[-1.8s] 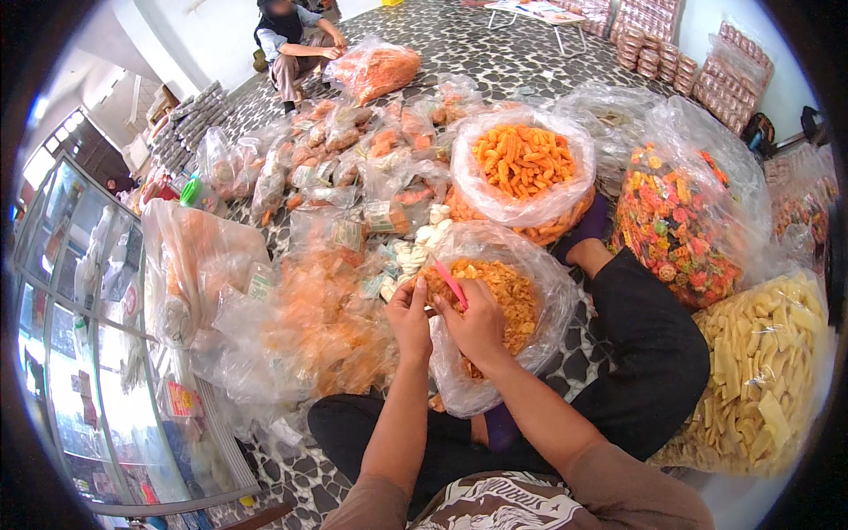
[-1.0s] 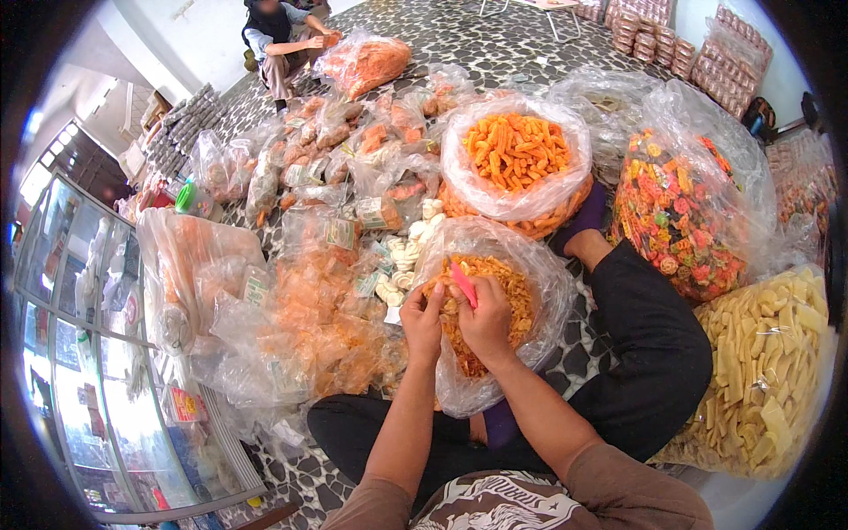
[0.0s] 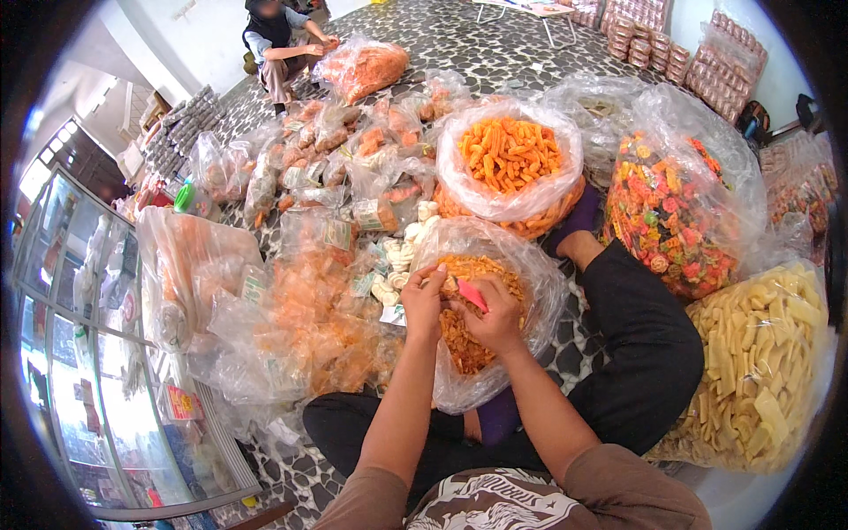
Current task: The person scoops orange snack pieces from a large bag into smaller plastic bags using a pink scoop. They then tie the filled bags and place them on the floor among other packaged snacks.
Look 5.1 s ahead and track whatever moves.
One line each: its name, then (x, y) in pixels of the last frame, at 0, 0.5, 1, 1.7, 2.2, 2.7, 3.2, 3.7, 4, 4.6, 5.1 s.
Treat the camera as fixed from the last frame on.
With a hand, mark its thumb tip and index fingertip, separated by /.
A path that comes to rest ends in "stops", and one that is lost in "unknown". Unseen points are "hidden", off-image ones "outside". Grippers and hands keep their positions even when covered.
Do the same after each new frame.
pink utility knife: (470, 294) (499, 252) (502, 238) (509, 244) (466, 284) (390, 320) (424, 381) (422, 356) (424, 317) (423, 293) (422, 286)
small clear packet of orange chips: (450, 289) (464, 278) (471, 277) (477, 274) (423, 286) (315, 344) hidden hidden hidden hidden hidden
small clear packet of orange chips: hidden hidden hidden hidden hidden (427, 399) (415, 393) (403, 388) (379, 350) (401, 286) (404, 281)
left hand: (440, 265)/(442, 268) (444, 266)/(443, 264) (452, 260)/(451, 268) (454, 261)/(453, 263) (397, 288)/(398, 285) (323, 353)/(317, 350) (377, 364)/(380, 358) (375, 358)/(377, 352) (384, 343)/(389, 335) (398, 281)/(395, 277) (394, 273)/(396, 272)
right hand: (468, 293)/(474, 286) (482, 265)/(487, 270) (489, 258)/(491, 267) (490, 259)/(489, 266) (449, 290)/(451, 282) (382, 336)/(384, 332) (435, 394)/(435, 385) (416, 371)/(426, 368) (407, 325)/(409, 331) (435, 316)/(429, 280) (440, 320)/(427, 286)

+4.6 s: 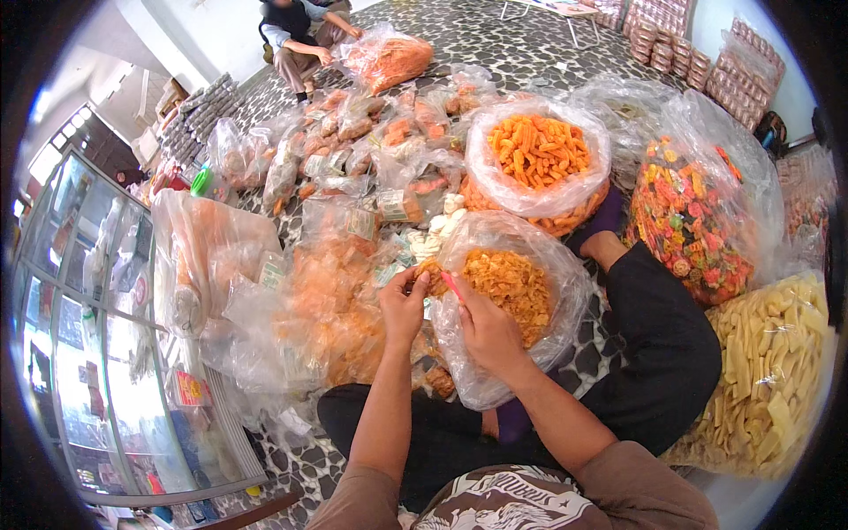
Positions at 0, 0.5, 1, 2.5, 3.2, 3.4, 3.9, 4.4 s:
pink utility knife: (452, 285) (450, 279) (481, 272) (520, 267) (522, 249) (538, 240) stops
small clear packet of orange chips: (431, 277) (434, 272) (449, 281) (495, 273) (500, 270) (504, 267) (504, 261) (498, 262)
left hand: (425, 273)/(421, 268) (420, 265)/(422, 264) (430, 271)/(436, 270) (472, 263)/(474, 266) (479, 261)/(473, 266) (476, 253)/(469, 257) (479, 264)/(478, 265) (471, 267)/(471, 268)
right hand: (463, 309)/(459, 273) (467, 313)/(455, 278) (473, 288)/(482, 277) (504, 275)/(510, 272) (518, 258)/(521, 260) (522, 252)/(522, 256) stops

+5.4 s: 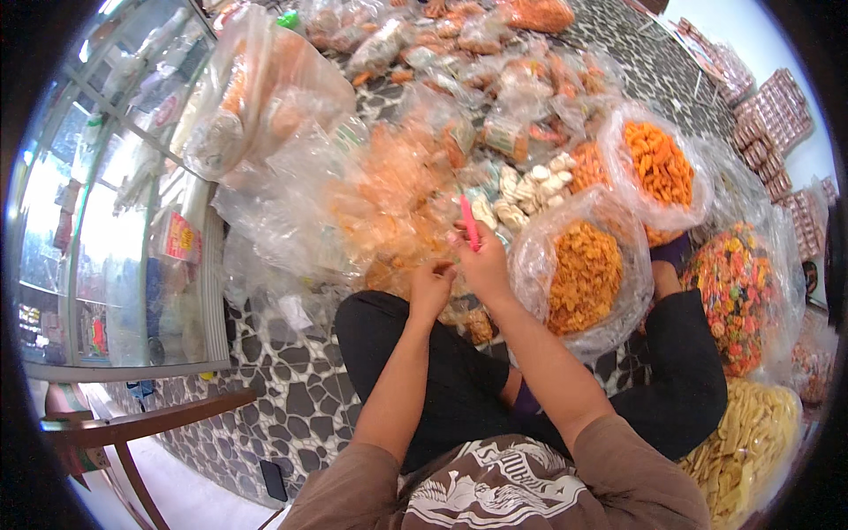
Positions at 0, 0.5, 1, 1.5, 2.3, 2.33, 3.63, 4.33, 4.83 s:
pink utility knife: (470, 224) (525, 250) (522, 256) (517, 250) (513, 230) (514, 230) (596, 247) (609, 235) (605, 257)
small clear packet of orange chips: (477, 325) (478, 329) (476, 326) (492, 252) (508, 231) (508, 231) (588, 246) (590, 245) (595, 245)
left hand: (455, 272)/(450, 267) (473, 319)/(469, 305) (472, 324)/(464, 316) (474, 244)/(473, 237) (490, 212)/(488, 210) (490, 212)/(488, 210) (581, 234)/(576, 228) (573, 226)/(578, 233) (575, 212)/(581, 222)
right hand: (453, 238)/(458, 228) (504, 262)/(507, 254) (503, 271)/(507, 264) (491, 265)/(493, 256) (521, 278)/(522, 232) (521, 279)/(522, 232) (593, 247)/(596, 246) (590, 238)/(586, 244) (597, 258)/(607, 249)

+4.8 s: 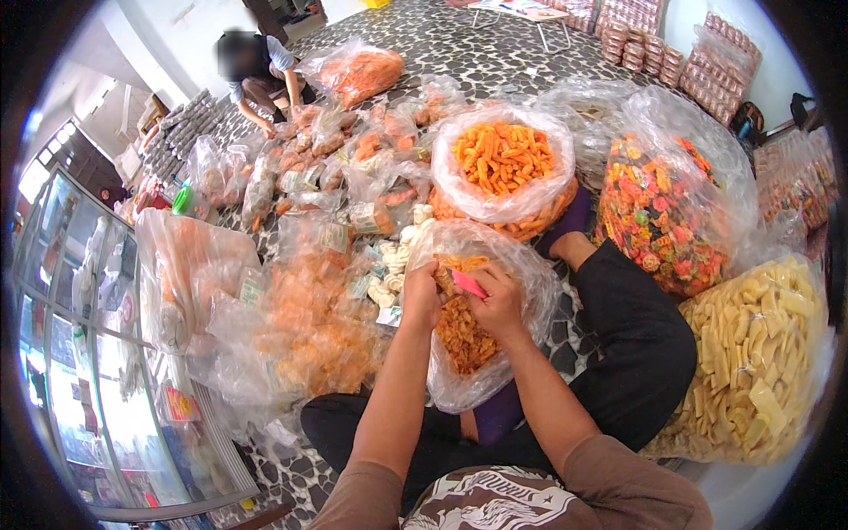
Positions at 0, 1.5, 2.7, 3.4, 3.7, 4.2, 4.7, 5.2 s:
pink utility knife: (468, 284) (495, 233) (495, 261) (335, 347) (366, 328) (438, 258) (489, 247) (554, 234)
large open bag of orange-brown chips: (476, 318) (476, 318) (476, 318) (476, 318) (476, 318) (474, 312) (489, 303) (502, 287)
small clear packet of orange chips: (448, 281) (466, 264) (465, 264) (319, 356) (319, 350) hidden hidden hidden
left hand: (433, 258)/(444, 262) (451, 250)/(448, 249) (447, 251)/(450, 255) (315, 362)/(322, 356) (331, 347)/(334, 340) (417, 328)/(420, 324) (446, 321)/(452, 322) (460, 299)/(421, 298)
right hand: (461, 289)/(465, 276) (485, 247)/(493, 245) (479, 273)/(498, 248) (343, 351)/(338, 333) (361, 345)/(366, 342) (433, 280)/(435, 279) (475, 260)/(480, 265) (545, 255)/(556, 247)

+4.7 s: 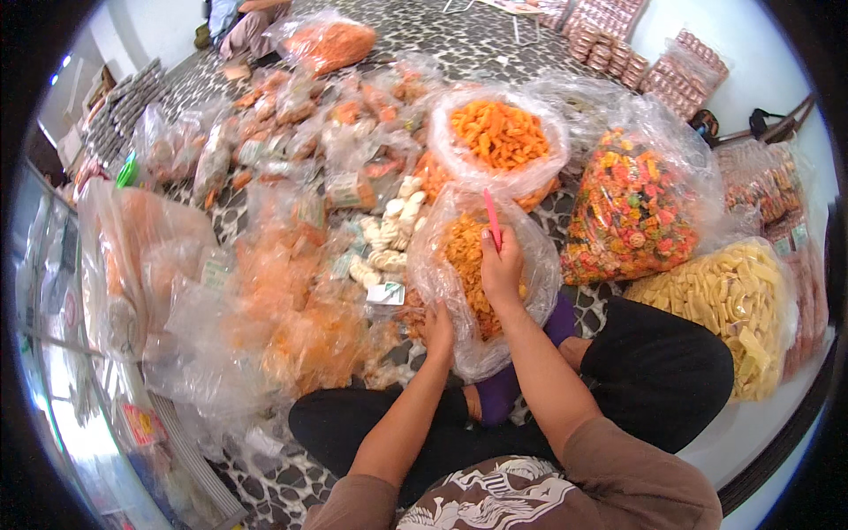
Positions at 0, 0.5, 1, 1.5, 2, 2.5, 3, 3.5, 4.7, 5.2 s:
pink utility knife: (493, 221) (542, 211) (603, 204) (564, 186) (397, 256) (371, 266) (388, 272) stops
large open bag of orange-brown chips: (482, 278) (487, 263) (508, 255) (516, 266) (508, 261) stops
bunch of orange-stained empty plastic wrappers: (294, 302) (294, 302) (294, 302) (294, 302) (294, 302) (294, 302) (294, 302) (296, 317) (278, 306) (267, 286)
left hand: (438, 299)/(436, 301) (454, 275)/(410, 276) (480, 223)/(480, 214) (449, 276)/(445, 266) (400, 331)/(383, 305) (379, 343)/(366, 321) (381, 357)/(365, 340) (398, 363)/(386, 355) (354, 322)/(347, 339) (309, 301)/(305, 320)
right hand: (485, 233)/(487, 238) (534, 232)/(542, 225) (580, 217)/(581, 223) (556, 195)/(563, 192) (401, 271)/(409, 265) (383, 269)/(382, 249) (342, 270)/(345, 246) (350, 291)/(348, 264) (373, 336)/(393, 324) (350, 263)/(361, 258)

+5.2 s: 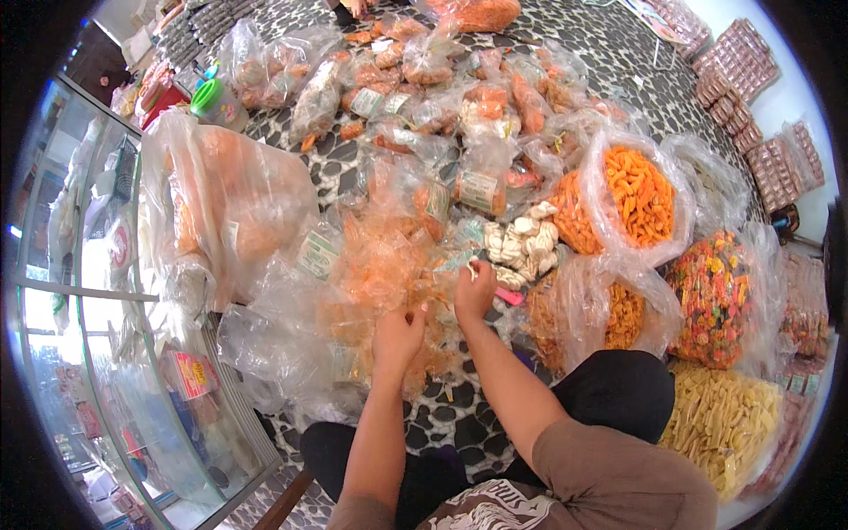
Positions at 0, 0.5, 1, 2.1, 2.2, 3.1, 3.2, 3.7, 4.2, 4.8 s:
labelled clear bag with orange snack packets: (421, 199) (427, 199) (509, 199) (537, 184) stops
bunch of orange-stained empty plastic wrappers: (391, 291) (390, 274) (396, 287) (399, 289) (398, 293) (386, 312) (385, 314) (391, 300) (399, 298) (387, 326)
left hand: (424, 306)/(409, 317) (400, 229)/(389, 232) (430, 244)/(423, 242) (389, 252)/(380, 250) (382, 256)/(380, 257) (296, 326)/(272, 324) (275, 332)/(259, 331) (371, 236)/(386, 236) (376, 241)/(383, 244) (274, 297)/(271, 317)
right hand: (463, 266)/(474, 262) (398, 216)/(406, 196) (547, 177)/(549, 171) (398, 274)/(404, 216) (396, 288)/(390, 228) (402, 256)/(403, 241) (408, 250)/(412, 236) (390, 249)/(393, 230) (409, 241)/(402, 229) (404, 274)/(398, 256)

